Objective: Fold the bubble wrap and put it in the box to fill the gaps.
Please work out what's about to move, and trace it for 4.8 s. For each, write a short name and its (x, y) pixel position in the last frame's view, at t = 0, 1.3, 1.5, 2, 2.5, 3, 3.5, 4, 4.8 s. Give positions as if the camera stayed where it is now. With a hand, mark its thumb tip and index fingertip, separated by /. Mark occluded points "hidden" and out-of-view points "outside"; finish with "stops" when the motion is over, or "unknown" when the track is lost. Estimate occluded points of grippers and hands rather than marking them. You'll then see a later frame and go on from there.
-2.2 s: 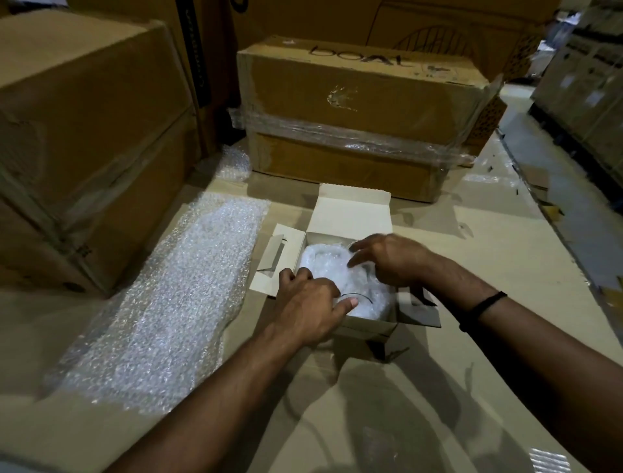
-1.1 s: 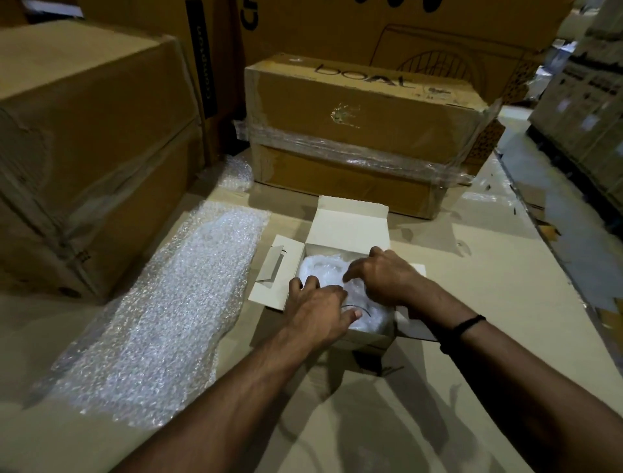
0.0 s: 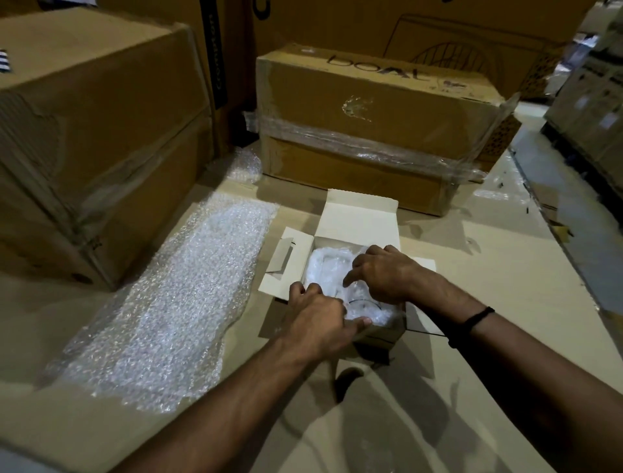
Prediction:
left hand: (369, 312)/(339, 316) (372, 302)/(343, 301) (378, 301)/(348, 290) (362, 282)/(346, 279) (364, 285)/(341, 281) (362, 281)/(352, 268) (362, 284)/(348, 275) (369, 297)/(339, 297) (372, 316)/(336, 313)
right hand: (369, 279)/(337, 279) (375, 270)/(350, 264) (398, 265)/(363, 256) (369, 275)/(358, 258) (385, 260)/(364, 254) (382, 273)/(352, 264) (378, 275)/(355, 263) (350, 260)/(340, 256) (382, 267)/(353, 263)

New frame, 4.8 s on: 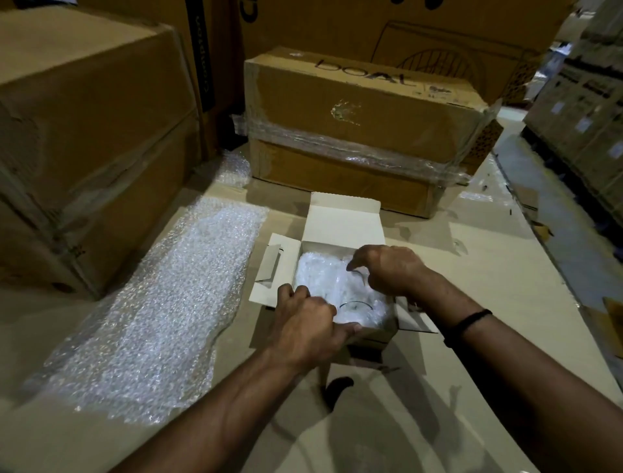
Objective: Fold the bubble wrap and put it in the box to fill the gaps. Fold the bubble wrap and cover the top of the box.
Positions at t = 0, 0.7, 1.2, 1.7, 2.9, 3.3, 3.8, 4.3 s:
clear bubble wrap sheet: (172, 299) (172, 299) (170, 294) (189, 291) (319, 389) (312, 402) (352, 435) (386, 440)
left hand: (364, 319)/(328, 317) (347, 328)/(319, 324) (214, 350)/(223, 338) (159, 342)/(165, 339) (195, 348)/(206, 331) (224, 401)/(211, 367) (317, 472)/(335, 436) (341, 457)/(339, 405)
right hand: (372, 270)/(343, 266) (359, 285)/(336, 291) (349, 283)/(322, 279) (189, 332)/(223, 334) (383, 388)/(391, 374) (336, 435)/(341, 382) (348, 390)/(359, 360) (442, 445)/(476, 393)

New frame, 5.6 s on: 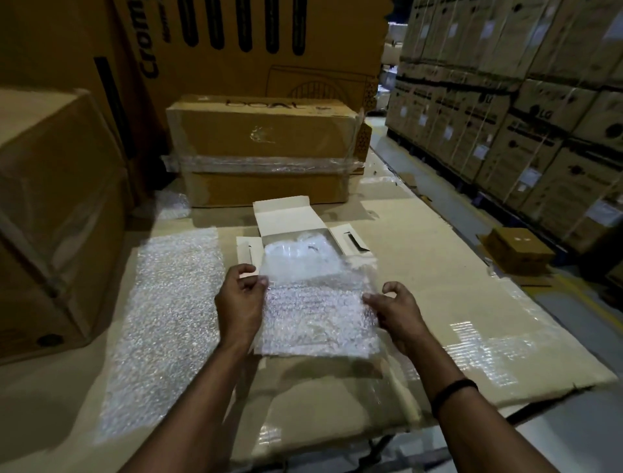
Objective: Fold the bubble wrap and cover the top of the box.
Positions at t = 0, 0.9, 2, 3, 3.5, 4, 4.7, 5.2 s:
clear bubble wrap sheet: (316, 314) (300, 257) (305, 267) (303, 263) (303, 261) (303, 259) (304, 256) (301, 262)
left hand: (265, 279)/(256, 270) (266, 245)/(263, 238) (288, 249)/(294, 245) (271, 250)/(273, 246) (270, 250)/(267, 249) (276, 269)/(271, 260) (288, 259)/(281, 254) (281, 284)/(280, 234)
right hand: (364, 299)/(383, 293) (331, 248)/(328, 237) (314, 243)/(303, 240) (327, 240)/(323, 240) (330, 254)/(333, 252) (336, 266)/(334, 262) (326, 261)/(321, 244) (338, 275)/(308, 235)

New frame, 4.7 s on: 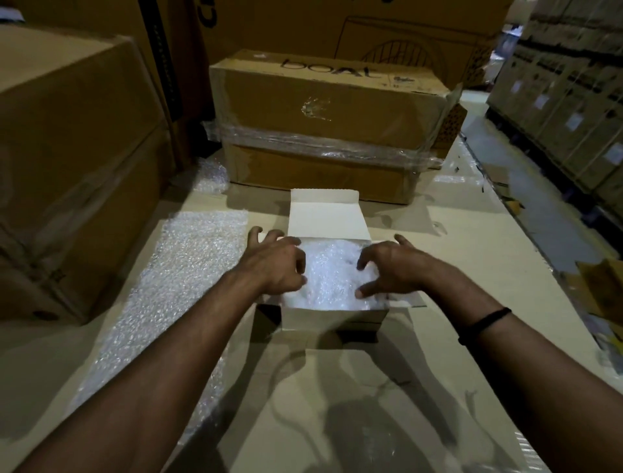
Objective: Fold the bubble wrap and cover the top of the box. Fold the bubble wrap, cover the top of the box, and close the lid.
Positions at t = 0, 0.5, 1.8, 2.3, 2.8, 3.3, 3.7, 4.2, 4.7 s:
clear bubble wrap sheet: (173, 297) (173, 297) (173, 297) (173, 297) (173, 297) (173, 297) (173, 297) (183, 303) (201, 311)
left hand: (307, 280)/(302, 270) (296, 304)/(310, 240) (293, 304)/(301, 240) (323, 301)/(302, 265) (280, 291)/(279, 278) (270, 299)/(274, 279) (280, 307)/(274, 319) (165, 355)/(176, 337) (137, 371)/(122, 343)
right hand: (355, 294)/(357, 265) (370, 309)/(344, 247) (366, 301)/(360, 264) (347, 303)/(329, 275) (373, 290)/(373, 259) (368, 314)/(369, 285) (361, 323)/(365, 324) (261, 377)/(271, 374) (205, 390)/(198, 384)

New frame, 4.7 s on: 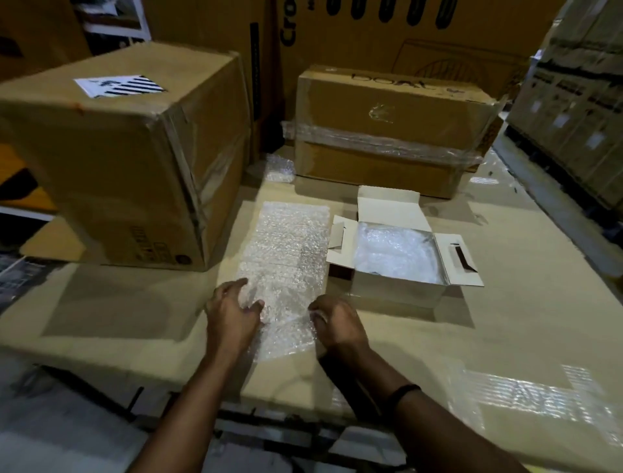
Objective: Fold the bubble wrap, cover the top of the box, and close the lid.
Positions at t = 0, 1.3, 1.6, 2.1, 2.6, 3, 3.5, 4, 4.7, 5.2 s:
clear bubble wrap sheet: (284, 273) (307, 318) (307, 318) (307, 318) (307, 318) (307, 318) (318, 323) (313, 314) (377, 329) (376, 335)
left hand: (259, 302)/(245, 281) (372, 257)/(361, 266) (383, 264)/(359, 281) (390, 263)/(363, 276) (382, 273)/(371, 244) (380, 271)/(365, 252) (324, 242)/(317, 232) (278, 272)/(274, 277) (304, 316)/(297, 299) (357, 346)/(346, 317)
right hand: (315, 316)/(308, 313) (371, 262)/(359, 232) (370, 250)/(360, 237) (379, 237)/(369, 223) (410, 281)/(399, 237) (431, 282)/(426, 253) (417, 262)/(421, 256) (374, 328)/(380, 327) (492, 328)/(486, 304) (467, 369)/(473, 335)

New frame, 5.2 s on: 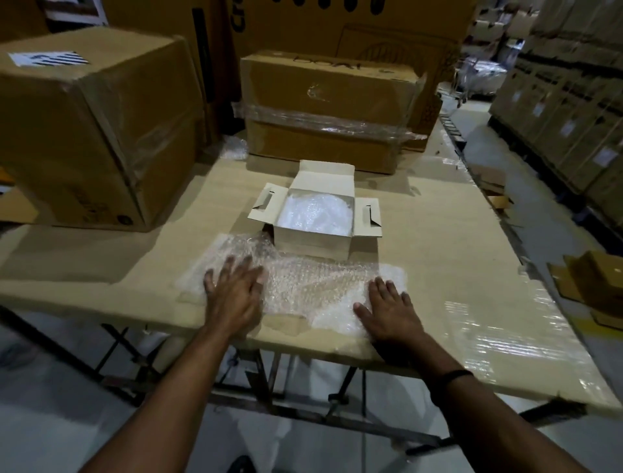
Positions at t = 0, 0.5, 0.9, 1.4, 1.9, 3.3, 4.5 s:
clear bubble wrap sheet: (297, 285) (294, 294) (292, 294) (260, 283) (235, 284) (309, 225) (323, 234)
left hand: (260, 282)/(260, 263) (281, 295)/(276, 274) (248, 289)/(249, 273) (190, 272)/(193, 277) (193, 266)/(185, 274) (283, 183)/(280, 187) (297, 193)/(310, 187)
right hand: (357, 302)/(373, 279) (397, 301)/(414, 299) (383, 271)/(388, 272) (221, 259)/(225, 242) (246, 254)/(254, 248) (349, 202)/(350, 196) (352, 198)/(345, 198)

